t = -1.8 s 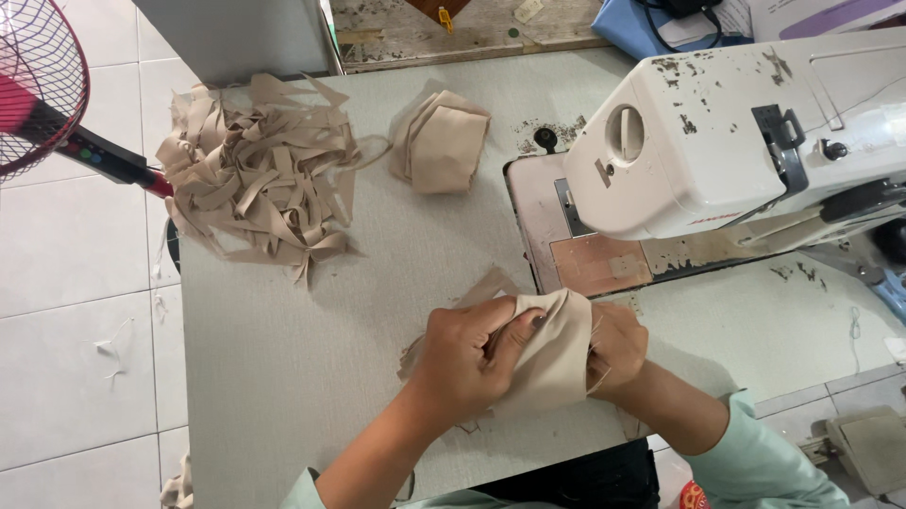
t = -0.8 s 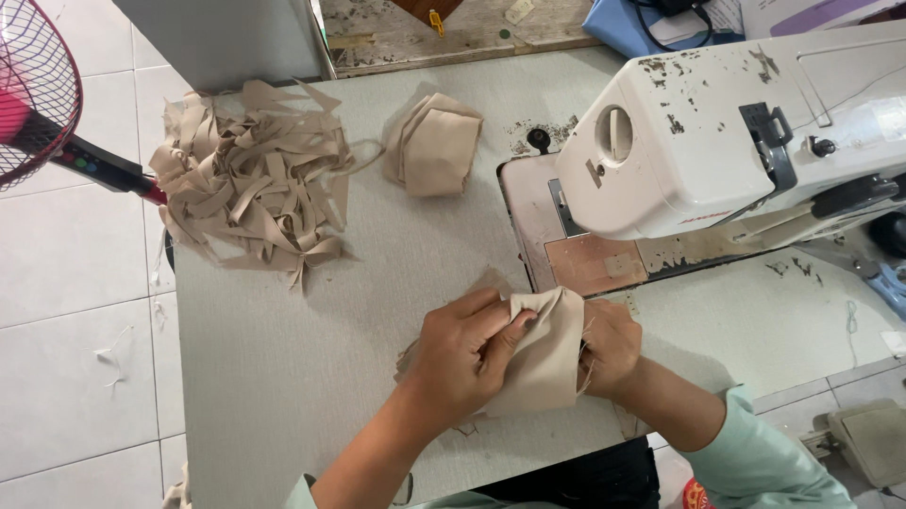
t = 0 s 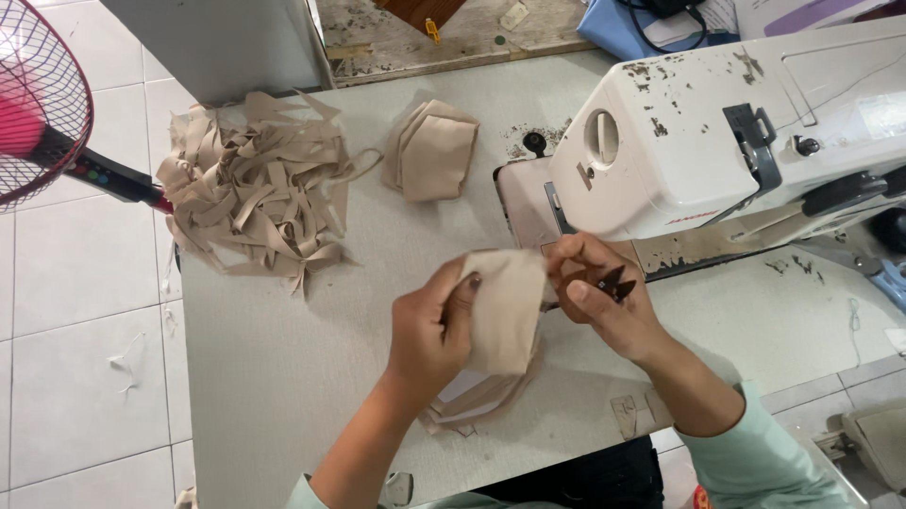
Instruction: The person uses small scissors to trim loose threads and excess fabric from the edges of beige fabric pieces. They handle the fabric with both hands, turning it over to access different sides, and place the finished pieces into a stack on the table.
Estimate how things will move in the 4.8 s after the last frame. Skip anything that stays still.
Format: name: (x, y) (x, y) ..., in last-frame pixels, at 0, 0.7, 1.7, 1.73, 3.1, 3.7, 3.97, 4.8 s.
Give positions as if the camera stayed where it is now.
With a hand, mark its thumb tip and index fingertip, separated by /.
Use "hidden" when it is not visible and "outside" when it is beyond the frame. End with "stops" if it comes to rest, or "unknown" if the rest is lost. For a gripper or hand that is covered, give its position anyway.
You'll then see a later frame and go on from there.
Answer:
small black thread snips: (612, 286) (598, 295) (628, 285) (629, 285) (640, 283) (610, 294) (623, 273) (608, 276)
plain beige fabric piece: (501, 310) (505, 266) (530, 287) (531, 286) (545, 278) (517, 286) (538, 260) (524, 274)
left hand: (468, 285)/(484, 264) (430, 260)/(440, 246) (494, 302)/(488, 285) (494, 303)/(489, 287) (500, 313)/(500, 270) (475, 291)/(474, 260) (491, 312)/(487, 250) (484, 304)/(486, 296)
right hand: (565, 288)/(551, 287) (559, 279)/(559, 283) (592, 256)/(574, 260) (587, 255)/(572, 258) (605, 256)/(587, 262) (572, 276)/(556, 282) (585, 246)/(571, 255) (571, 277)/(560, 292)

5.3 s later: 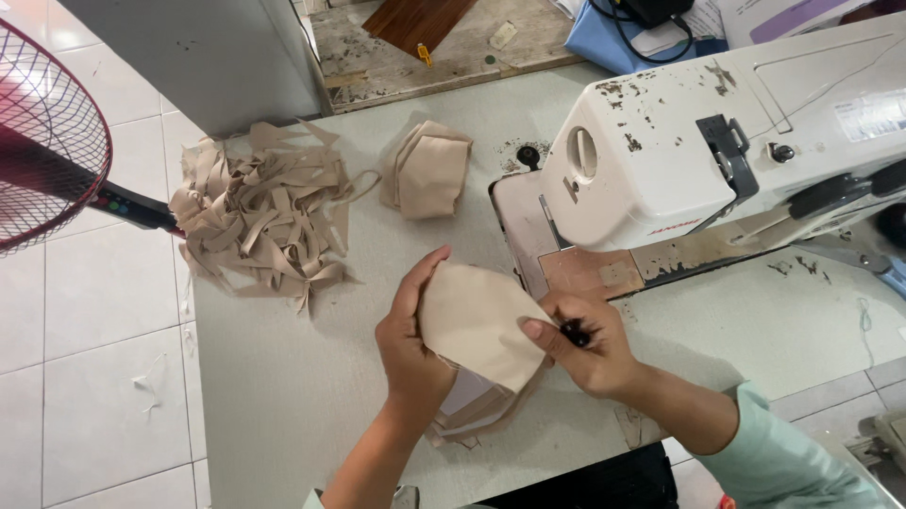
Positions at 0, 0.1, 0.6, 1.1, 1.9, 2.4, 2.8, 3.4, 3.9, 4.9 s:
small black thread snips: (573, 332) (567, 339) (564, 336) (567, 338) (545, 352) (559, 333) (586, 307) (615, 321) (568, 338) (577, 339)
plain beige fabric piece: (480, 324) (472, 333) (468, 328) (367, 318) (453, 334) (473, 305) (485, 328) (482, 327) (477, 327) (494, 351)
left hand: (469, 311)/(440, 260) (471, 311)/(446, 263) (448, 303)/(429, 282) (335, 317)/(346, 290) (428, 316)/(435, 287) (430, 311)/(469, 277) (507, 333)/(495, 318) (500, 327)/(492, 313) (473, 316)/(466, 298) (481, 335)/(491, 325)
right hand: (529, 329)/(533, 348) (524, 341)/(532, 359) (520, 340)/(528, 361) (523, 349)/(520, 341) (501, 365)/(537, 372) (515, 334)/(548, 356) (536, 322)/(535, 308) (567, 318)/(584, 337) (514, 373)/(518, 364) (524, 348)/(544, 355)

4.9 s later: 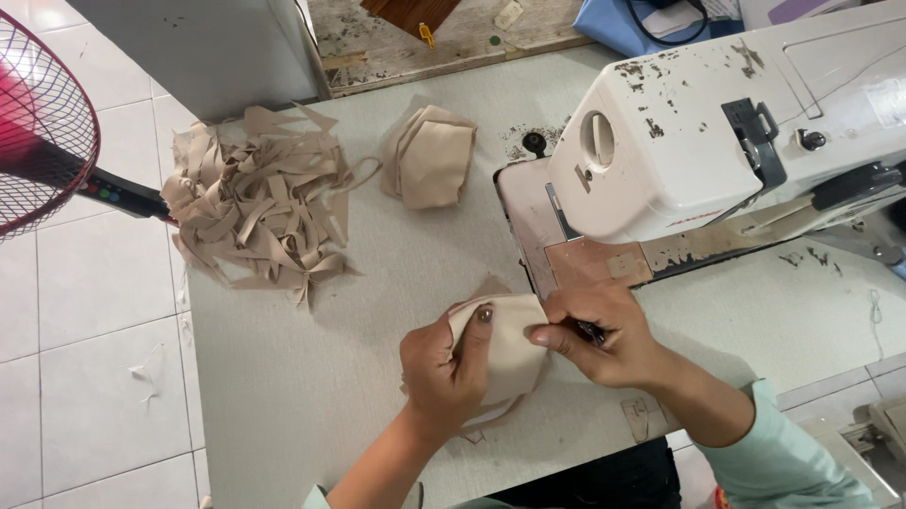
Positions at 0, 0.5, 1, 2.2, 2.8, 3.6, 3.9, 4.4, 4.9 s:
small black thread snips: (589, 332) (609, 324) (607, 308) (558, 294) (567, 298) (579, 306) (583, 307) (589, 305) (589, 298)
plain beige fabric piece: (501, 344) (542, 345) (469, 274) (450, 148) stops
beige fabric piece with white backing: (477, 367) (477, 367) (477, 367) (477, 367) (499, 356) (499, 357) (501, 360) (509, 381) (503, 365)
left hand: (489, 327)/(499, 317) (528, 348)/(519, 346) (421, 276)/(437, 251) (494, 305)/(462, 256) (520, 333)/(513, 301) (510, 335)/(506, 336) (512, 334)/(511, 338) (526, 343)/(510, 364) (518, 338)/(513, 357)
right hand: (534, 341)/(554, 348) (574, 312)/(559, 317) (562, 287)/(564, 278) (524, 308)/(525, 289) (519, 320)/(521, 311) (528, 324)/(526, 329) (526, 326)/(530, 326) (535, 320)/(536, 320) (535, 321)/(535, 313)

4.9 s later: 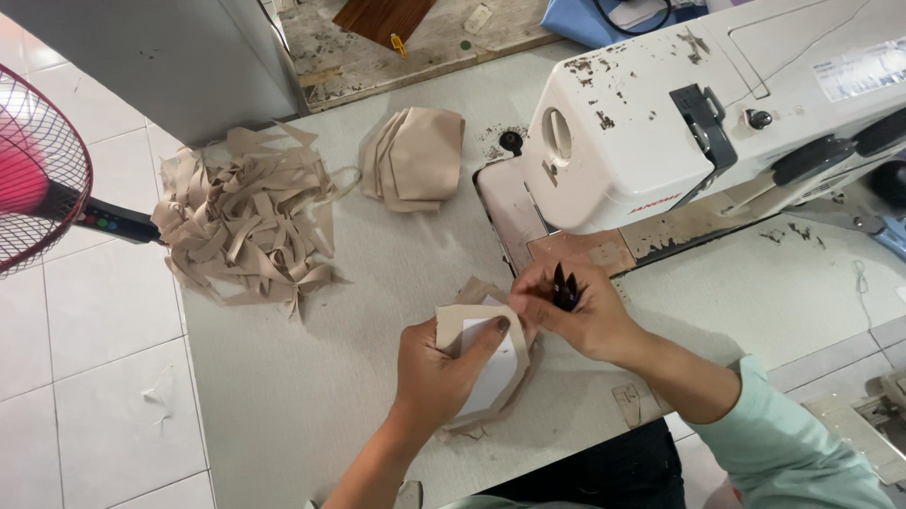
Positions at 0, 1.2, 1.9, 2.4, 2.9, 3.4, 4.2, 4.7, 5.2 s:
small black thread snips: (565, 290) (529, 304) (529, 308) (532, 313) stops
left hand: (500, 334)/(497, 353) (493, 313)/(494, 310) (500, 319)/(498, 311) (497, 322)/(492, 318) (499, 328)/(496, 321) stops
right hand: (514, 316)/(514, 308) (508, 318)/(502, 302) (508, 319)/(504, 310) (508, 320)/(505, 313) (510, 323)/(507, 318) (509, 326)/(507, 320) (514, 335)/(519, 338) (516, 331)/(523, 338) (518, 335)/(516, 332)

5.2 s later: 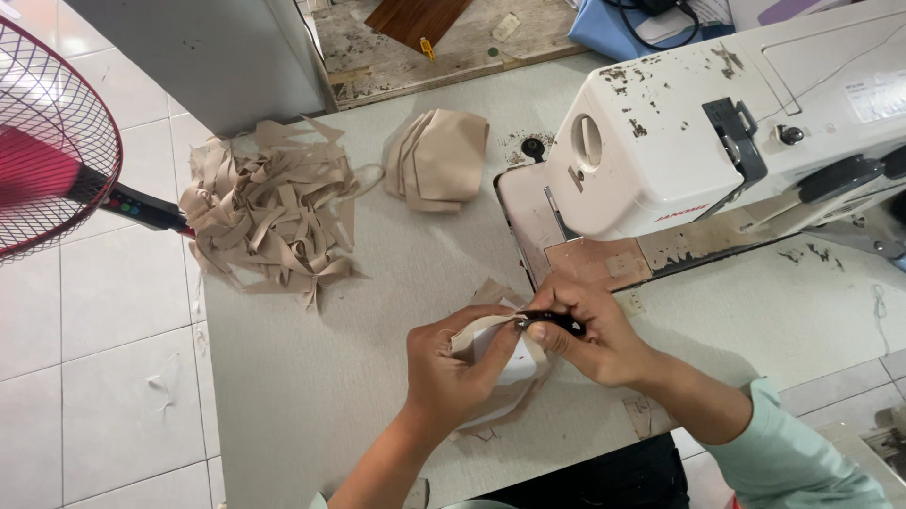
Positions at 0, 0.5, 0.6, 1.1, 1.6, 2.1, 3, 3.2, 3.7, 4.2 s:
small black thread snips: (551, 320) (552, 322) (552, 323) (570, 305) (574, 299) (560, 318) (573, 290) (566, 293) (534, 315) (530, 310)
beige fabric piece with white backing: (504, 356) (510, 358) (510, 359) (504, 341) (509, 329) (489, 345) (504, 269) (480, 268) (440, 280) (445, 280)
left hand: (517, 334)/(516, 326) (520, 337)/(520, 328) (519, 337)/(519, 328) (482, 312)/(504, 298) (475, 310)/(484, 334) (480, 312)/(489, 305) (517, 328)/(539, 312) (505, 309)/(517, 298) (478, 308)/(486, 298) (486, 309)/(492, 301)
right hand: (536, 336)/(533, 334) (534, 337)/(540, 339) (534, 338)/(542, 341) (555, 319)/(534, 301) (536, 316)/(538, 313) (523, 342)/(526, 341) (540, 303)/(553, 300) (529, 308)/(535, 315) (537, 309)/(513, 328) (537, 311)/(518, 330)

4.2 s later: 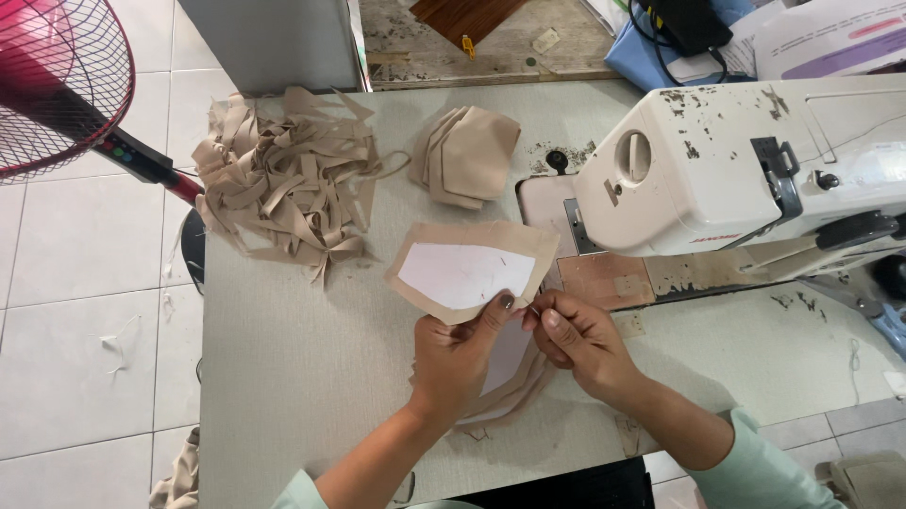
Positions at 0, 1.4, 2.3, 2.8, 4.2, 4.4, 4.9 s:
small black thread snips: (542, 315) (541, 319) (542, 317) (544, 318) (604, 289) (581, 310) (553, 299)
beige fabric piece with white backing: (469, 271) (478, 282) (480, 286) (484, 286) (502, 289) (473, 326) (459, 329)
left hand: (507, 306)/(512, 299) (521, 324)/(518, 310) (522, 326)/(518, 316) (525, 328)/(520, 315) (557, 414)/(554, 314) (536, 321)/(541, 300) (521, 317)/(529, 288)
right hand: (550, 317)/(526, 333) (548, 325)/(540, 344) (546, 329)/(546, 349) (548, 329)/(551, 353) (558, 310)/(567, 295) (537, 328)/(534, 311) (553, 321)/(545, 330)

